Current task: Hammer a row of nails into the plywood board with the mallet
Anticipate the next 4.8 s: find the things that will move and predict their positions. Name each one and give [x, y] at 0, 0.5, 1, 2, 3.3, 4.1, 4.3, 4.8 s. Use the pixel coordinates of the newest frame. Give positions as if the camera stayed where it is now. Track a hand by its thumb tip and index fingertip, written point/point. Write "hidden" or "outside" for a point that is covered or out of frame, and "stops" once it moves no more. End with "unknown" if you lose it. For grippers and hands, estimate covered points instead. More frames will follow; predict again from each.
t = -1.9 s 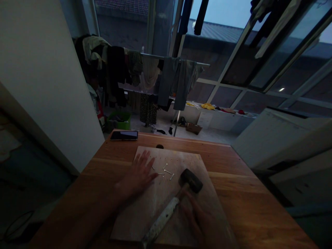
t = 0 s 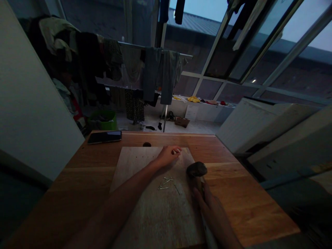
black-headed mallet with white handle: [203, 197] [200, 184] [199, 180] [195, 174] [195, 171] [195, 170] [195, 171] [193, 172]
left hand: [179, 154]/[182, 151] [179, 155]/[181, 154] [179, 154]/[181, 154] [179, 154]/[181, 154] [179, 156]/[180, 155] [171, 150]/[174, 150] [170, 152]/[172, 153] [172, 154]/[174, 155]
right hand: [196, 189]/[194, 186] [192, 172]/[191, 171] [190, 162]/[191, 165] [188, 155]/[189, 161] [190, 154]/[191, 161] [190, 154]/[191, 161] [190, 154]/[191, 162] [187, 155]/[187, 159]

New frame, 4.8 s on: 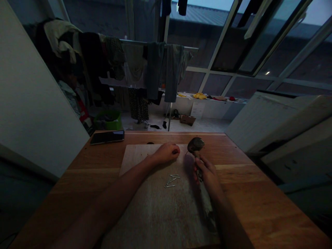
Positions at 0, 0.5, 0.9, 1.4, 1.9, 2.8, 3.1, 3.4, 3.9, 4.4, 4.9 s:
black-headed mallet with white handle: [201, 176] [200, 176] [200, 177] [197, 178] [194, 178] [200, 176] [201, 176] [200, 173] [189, 174] [186, 178] [186, 178]
left hand: [177, 154]/[179, 155] [178, 154]/[180, 155] [180, 154]/[180, 155] [179, 153]/[179, 155] [178, 154]/[178, 155] [175, 180]/[173, 177] [172, 154]/[174, 153] [171, 151]/[174, 149] [171, 153]/[174, 153] [170, 155]/[175, 148] [170, 156]/[174, 149]
right hand: [194, 157]/[194, 161] [192, 158]/[192, 161] [192, 158]/[190, 159] [189, 158]/[190, 168] [186, 160]/[187, 167] [193, 156]/[194, 165] [195, 155]/[196, 164] [192, 150]/[193, 159] [182, 155]/[183, 163] [178, 158]/[178, 162] [177, 159]/[177, 163]

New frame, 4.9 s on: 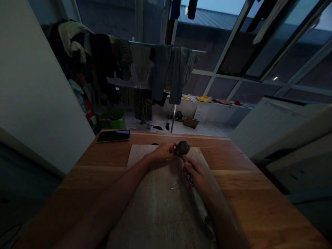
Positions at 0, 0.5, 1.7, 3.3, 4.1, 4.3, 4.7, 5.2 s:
black-headed mallet with white handle: [191, 181] [203, 177] [193, 179] [196, 179] [195, 179] [198, 174] [188, 176] [188, 177]
left hand: [174, 158]/[178, 152] [179, 180]/[184, 177] [170, 157]/[170, 156] [175, 185]/[176, 183] [164, 160]/[169, 158] [159, 155]/[163, 151] [160, 156]/[166, 154] [165, 154]/[166, 154]
right hand: [183, 162]/[182, 165] [199, 155]/[199, 168] [186, 160]/[186, 166] [191, 159]/[189, 164] [190, 158]/[189, 161] [189, 152]/[190, 157] [182, 157]/[181, 163] [181, 158]/[180, 163]

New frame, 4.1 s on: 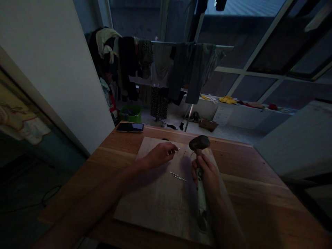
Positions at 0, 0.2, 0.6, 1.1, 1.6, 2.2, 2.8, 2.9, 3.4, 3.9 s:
black-headed mallet with white handle: [200, 176] [203, 171] [193, 172] [193, 172] [192, 172] [184, 175] [195, 173] [194, 172] [181, 166] [181, 170]
left hand: [172, 155]/[177, 154] [168, 149]/[172, 147] [169, 151]/[175, 150] [174, 149]/[175, 150] [171, 149]/[173, 150] [170, 150]/[174, 147] [171, 175]/[174, 174] [170, 174]/[173, 174] [159, 149]/[161, 152] [165, 150]/[167, 151]
right hand: [196, 155]/[196, 158] [196, 149]/[198, 154] [189, 153]/[188, 159] [187, 153]/[187, 159] [186, 153]/[186, 158] [178, 156]/[176, 158] [190, 152]/[189, 157] [188, 152]/[188, 160] [178, 147]/[178, 154] [176, 151]/[176, 155]

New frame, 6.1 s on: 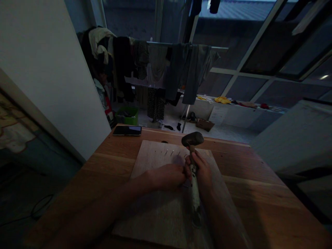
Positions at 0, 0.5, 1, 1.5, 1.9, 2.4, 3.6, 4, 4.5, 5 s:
black-headed mallet with white handle: [194, 172] [192, 171] [187, 173] [177, 175] [173, 179] [187, 172] [173, 175] [166, 173] [189, 184] [181, 189]
small silver nail: hidden [169, 161] [160, 149] [161, 150] [158, 150] [161, 152] stops
small silver nail: hidden [176, 182] [176, 182] [176, 182] [176, 182] [176, 182] [155, 149] stops
right hand: [190, 151]/[188, 155] [189, 152]/[186, 151] [182, 154]/[180, 154] [172, 156]/[169, 158] [164, 159]/[163, 162] [184, 154]/[182, 158] [167, 157]/[164, 158] [158, 154]/[158, 156] [184, 163]/[183, 162] [203, 206]/[198, 198]

